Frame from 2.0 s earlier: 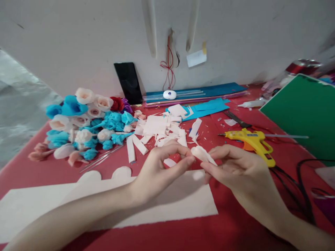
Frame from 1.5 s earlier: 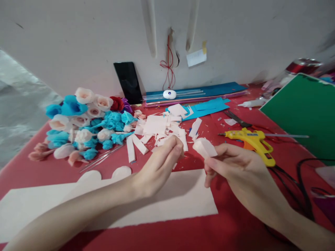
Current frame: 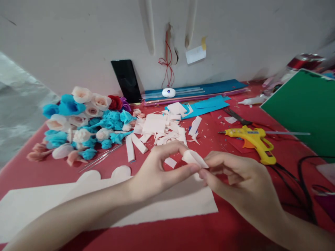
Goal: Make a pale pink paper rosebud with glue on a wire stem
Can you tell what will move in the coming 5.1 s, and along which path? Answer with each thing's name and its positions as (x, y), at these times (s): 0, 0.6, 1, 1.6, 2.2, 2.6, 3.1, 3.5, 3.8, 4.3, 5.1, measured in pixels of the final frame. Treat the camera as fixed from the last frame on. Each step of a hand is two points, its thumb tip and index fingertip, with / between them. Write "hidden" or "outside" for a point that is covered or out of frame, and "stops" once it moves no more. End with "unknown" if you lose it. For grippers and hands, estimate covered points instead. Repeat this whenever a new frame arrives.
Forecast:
left hand: (200, 165)/(198, 167) (200, 163)/(203, 167) (199, 175)/(197, 154) (200, 170)/(205, 165) (200, 168)/(207, 166) (200, 170)/(206, 168) (201, 169)/(208, 172) (201, 172)/(208, 174) (203, 174)/(207, 173) (204, 177)/(203, 170) (200, 172)/(205, 168)
right hand: (199, 168)/(201, 177) (198, 170)/(201, 179) (198, 169)/(200, 176) (201, 167)/(200, 174) (201, 167)/(199, 175) (202, 168)/(200, 181) (203, 164)/(203, 180) (205, 168)/(203, 179) (208, 173)/(205, 178) (206, 175)/(204, 180) (210, 168)/(209, 169)

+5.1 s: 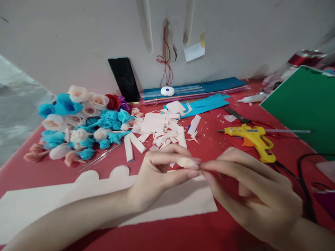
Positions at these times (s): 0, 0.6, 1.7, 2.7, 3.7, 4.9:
pale pink folded paper petal: (188, 163) (184, 156) (192, 173) (190, 167) (191, 168) (193, 168)
left hand: (198, 172)/(203, 167) (195, 164)/(197, 163) (201, 177)/(209, 175) (197, 169)/(198, 169) (200, 170)/(198, 170) (200, 170)/(198, 171)
right hand: (209, 168)/(207, 169) (205, 169)/(202, 166) (212, 170)/(216, 183) (210, 167)/(204, 169) (208, 168)/(204, 168) (210, 165)/(207, 171)

